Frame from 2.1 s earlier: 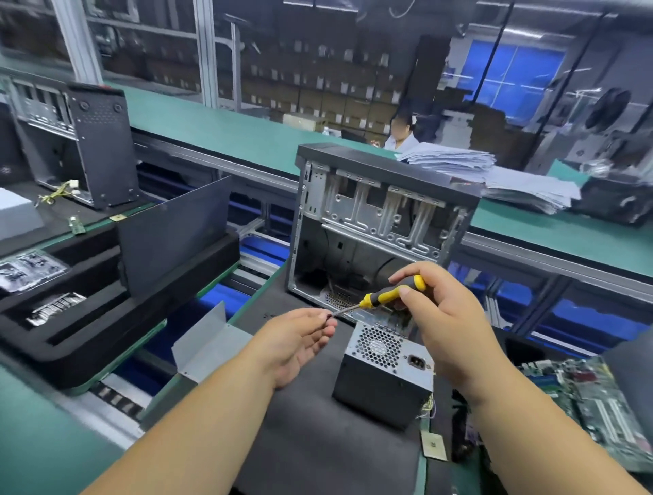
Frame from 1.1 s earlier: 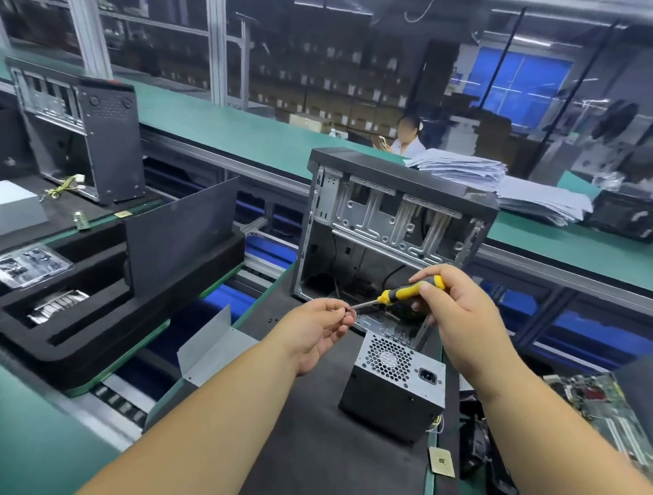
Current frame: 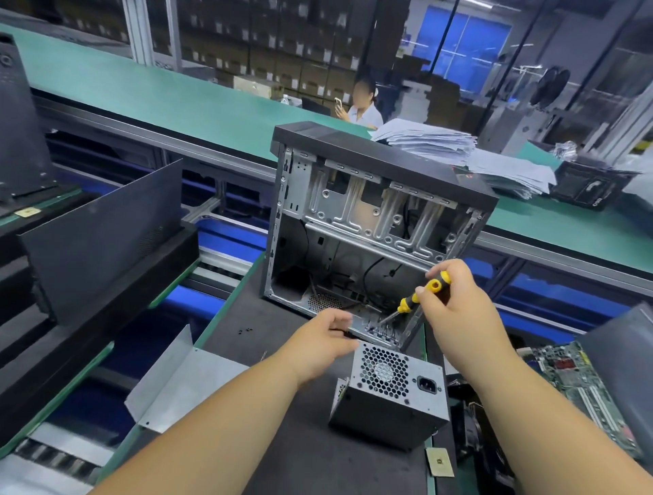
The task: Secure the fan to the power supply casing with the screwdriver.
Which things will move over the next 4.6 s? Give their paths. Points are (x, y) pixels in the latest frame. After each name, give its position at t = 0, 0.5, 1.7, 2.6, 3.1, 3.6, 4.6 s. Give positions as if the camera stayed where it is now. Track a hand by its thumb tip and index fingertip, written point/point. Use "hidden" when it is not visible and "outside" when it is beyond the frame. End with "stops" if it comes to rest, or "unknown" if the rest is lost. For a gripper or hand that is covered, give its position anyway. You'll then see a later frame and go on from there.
yellow and black screwdriver: (412, 300) (396, 307) (386, 309) (390, 314) (393, 318) (387, 321) (388, 324)
left hand: (356, 339)/(354, 316) (367, 355)/(370, 338) (368, 359)/(369, 341) (367, 362)/(370, 343) stops
right hand: (420, 285)/(428, 281) (396, 294)/(404, 287) (380, 276)/(389, 265) (383, 270)/(416, 294) (387, 275)/(420, 298) (391, 289)/(397, 286) (383, 294)/(400, 305)

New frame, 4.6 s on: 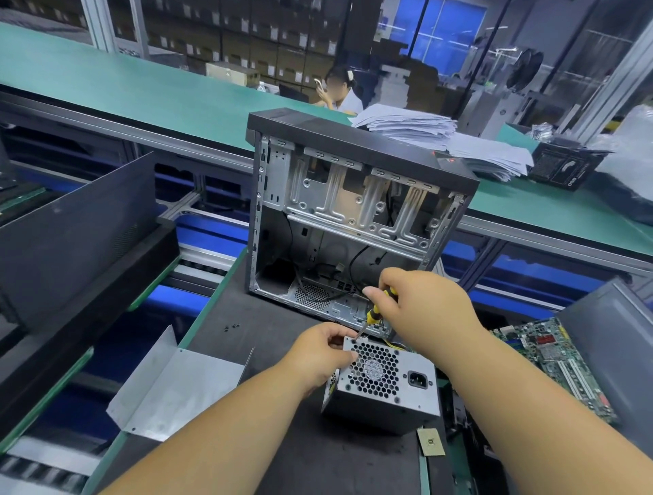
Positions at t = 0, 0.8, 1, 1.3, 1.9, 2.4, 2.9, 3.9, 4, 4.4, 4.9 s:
yellow and black screwdriver: (375, 313) (371, 309) (374, 312) (372, 311) (375, 318) (377, 318) (415, 318) (410, 324) (403, 336) (393, 358) (386, 361)
power supply casing with fan and cables: (382, 385) (382, 386) (382, 386) (382, 388) (382, 387) (383, 387) (386, 391) (375, 389) (371, 391) (362, 410) (357, 421)
left hand: (356, 355)/(356, 335) (356, 356)/(357, 337) (357, 356)/(357, 336) (357, 357)/(358, 337) (356, 356)/(357, 337) (356, 359)/(358, 341) (354, 349)/(356, 347) (343, 352)/(354, 340) (335, 364)/(348, 353) (316, 411)/(331, 392) (319, 406)/(329, 392)
right hand: (369, 284)/(387, 294) (370, 288)/(369, 276) (367, 285)/(396, 291) (366, 285)/(377, 282) (375, 288)/(396, 296) (373, 292)/(400, 298) (438, 304)/(436, 316) (427, 336)/(418, 338) (419, 347)/(413, 349) (406, 369)/(400, 373) (391, 375)/(382, 372)

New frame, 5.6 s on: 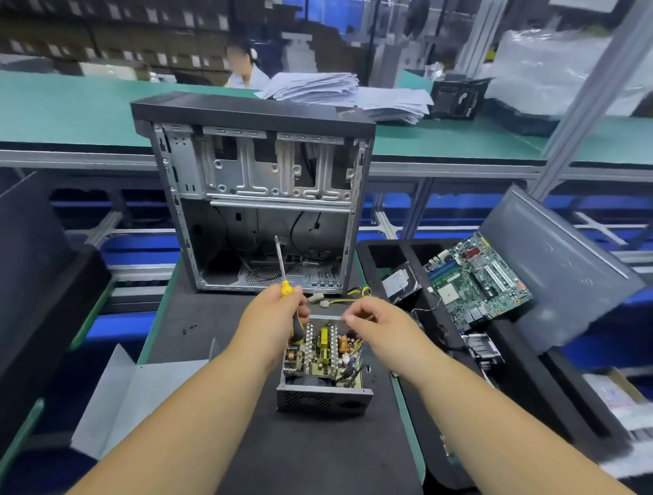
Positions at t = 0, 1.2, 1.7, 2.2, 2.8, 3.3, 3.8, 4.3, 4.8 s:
yellow and black screwdriver: (286, 286) (312, 344) (312, 339) (312, 334) (313, 333) (313, 333) (265, 328) (254, 320) (256, 318)
left hand: (295, 287)/(304, 300) (312, 356)/(319, 335) (310, 351)/(316, 330) (310, 344)/(317, 327) (311, 342)/(315, 325) (311, 342)/(314, 322) (265, 334)/(271, 320) (252, 341)/(262, 330) (295, 305)/(303, 311)
right hand: (346, 314)/(344, 321) (373, 369)/(366, 364) (358, 386)/(362, 385) (355, 386)/(360, 388) (353, 392)/(360, 390) (356, 389)/(358, 391) (360, 386)/(371, 385) (378, 332)/(372, 333) (381, 332)/(379, 332)

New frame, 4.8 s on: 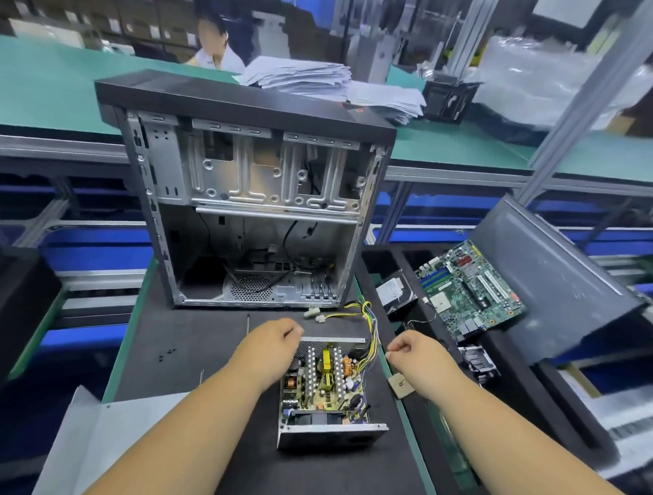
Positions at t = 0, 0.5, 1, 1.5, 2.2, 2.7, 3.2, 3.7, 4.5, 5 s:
power supply casing with fan and cables: (326, 392) (330, 402) (347, 430) (348, 448) (345, 451) (343, 455) (343, 451) (337, 406) (342, 400) (341, 398)
left hand: (295, 327)/(304, 332) (296, 357)/(297, 341) (303, 383)/(307, 379) (309, 398)/(305, 408) (303, 369)/(300, 311) (328, 400)/(311, 365) (323, 397)/(297, 388) (302, 375)/(283, 374) (281, 373)/(282, 397) (258, 392)/(269, 433)
right hand: (390, 355)/(389, 355) (371, 338)/(363, 344) (356, 350)/(377, 359) (344, 362)/(348, 371) (329, 355)/(328, 367) (365, 357)/(349, 348) (385, 356)/(378, 351) (398, 362)/(390, 354) (370, 357)/(369, 352) (374, 353)/(379, 356)

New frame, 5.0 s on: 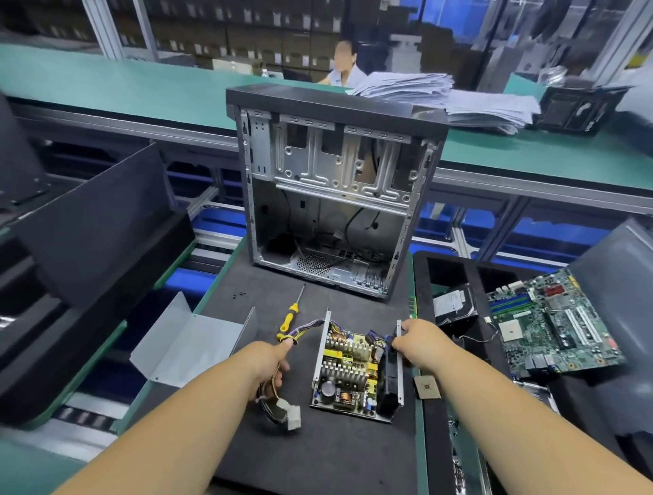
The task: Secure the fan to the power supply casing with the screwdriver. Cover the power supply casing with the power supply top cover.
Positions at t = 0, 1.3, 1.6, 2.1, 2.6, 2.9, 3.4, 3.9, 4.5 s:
grey metal power supply top cover: (194, 344) (201, 304) (239, 272) (297, 271) (363, 275) (381, 273) (357, 259) (350, 268) (363, 273)
left hand: (289, 338)/(289, 372) (165, 277)/(170, 284) (173, 240)/(185, 245) (254, 235)/(264, 237) (340, 226)/(333, 242) (360, 265)/(371, 278) (343, 240)/(356, 271) (322, 219)/(342, 275) (331, 218)/(358, 294)
right hand: (399, 342)/(403, 345) (322, 294)/(320, 283) (304, 285)/(299, 279) (321, 273)/(361, 254) (392, 264)/(380, 268) (416, 256)/(387, 272) (402, 254)/(425, 261) (372, 325)/(361, 230) (382, 331)/(350, 240)

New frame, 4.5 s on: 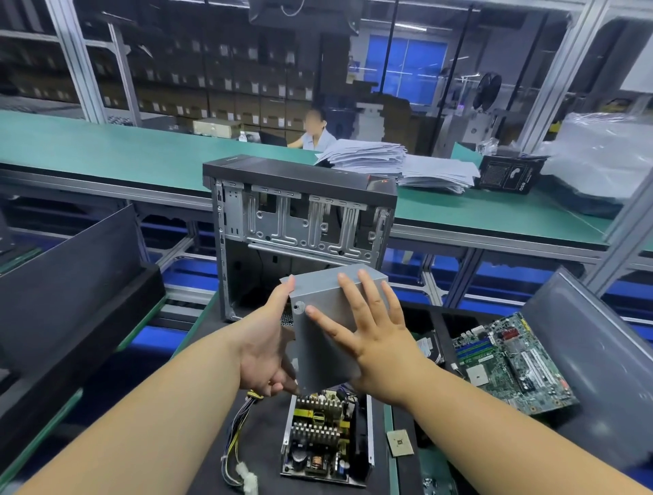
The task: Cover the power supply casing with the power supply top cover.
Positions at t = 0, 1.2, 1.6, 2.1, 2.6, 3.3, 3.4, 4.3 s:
power supply casing with fan and cables: (325, 436) (325, 436) (314, 452) (312, 446) (319, 440) (318, 441) (318, 442) (321, 452)
grey metal power supply top cover: (332, 327) (329, 391) (321, 391) (326, 398) (326, 404) (326, 406) (325, 407) (334, 409)
left hand: (296, 281)/(324, 351) (288, 374)/(286, 361) (298, 385)/(302, 364) (298, 385)/(304, 366) (297, 383)/(303, 372) (289, 385)/(299, 373) (287, 384)/(298, 372) (294, 379)/(297, 384)
right hand: (348, 387)/(314, 300) (344, 436)/(308, 338) (336, 442)/(299, 342) (340, 443)/(304, 343) (335, 452)/(304, 351) (339, 460)/(306, 354) (338, 460)/(306, 354) (363, 373)/(375, 373)

